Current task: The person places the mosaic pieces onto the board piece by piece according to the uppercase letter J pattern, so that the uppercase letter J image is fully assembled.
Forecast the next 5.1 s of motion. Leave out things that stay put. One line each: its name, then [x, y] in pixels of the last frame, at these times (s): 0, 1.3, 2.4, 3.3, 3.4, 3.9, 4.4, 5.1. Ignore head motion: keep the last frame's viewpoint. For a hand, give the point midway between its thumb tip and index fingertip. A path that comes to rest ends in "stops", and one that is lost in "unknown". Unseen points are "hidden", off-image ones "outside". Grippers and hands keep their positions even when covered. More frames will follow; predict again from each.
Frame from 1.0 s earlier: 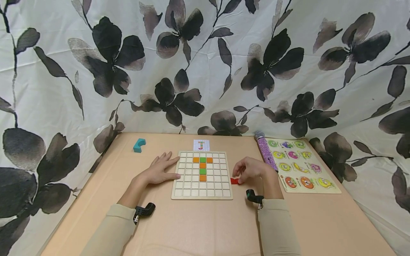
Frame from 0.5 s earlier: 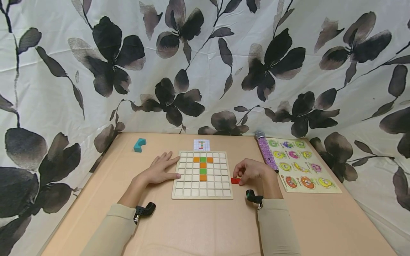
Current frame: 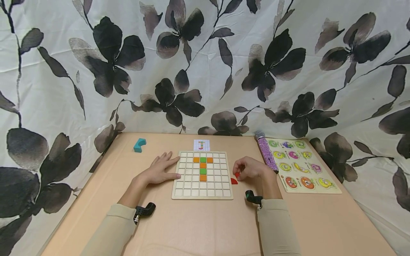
red quarter-circle mosaic piece: [237, 174] [230, 168] [218, 172] [209, 177] [207, 177] [203, 182] stops
right hand: [236, 178] [229, 167] [217, 172] [207, 177] [206, 177] [201, 182] stops

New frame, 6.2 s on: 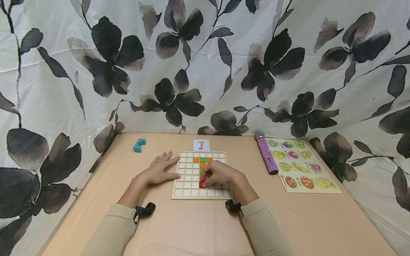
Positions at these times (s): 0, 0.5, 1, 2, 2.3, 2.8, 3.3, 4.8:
right hand: [201, 186] [201, 186] [204, 178] [217, 170] [221, 171] [229, 176] [233, 181] [233, 175]

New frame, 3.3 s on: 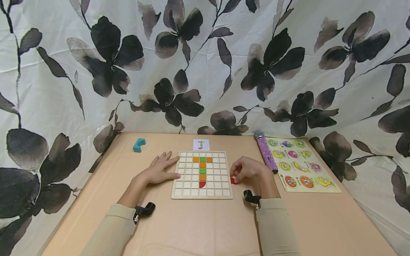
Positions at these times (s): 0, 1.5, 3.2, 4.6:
red quarter-circle mosaic piece: [233, 181] [233, 174] [211, 172] [198, 177]
right hand: [232, 181] [233, 175] [207, 172] [197, 180]

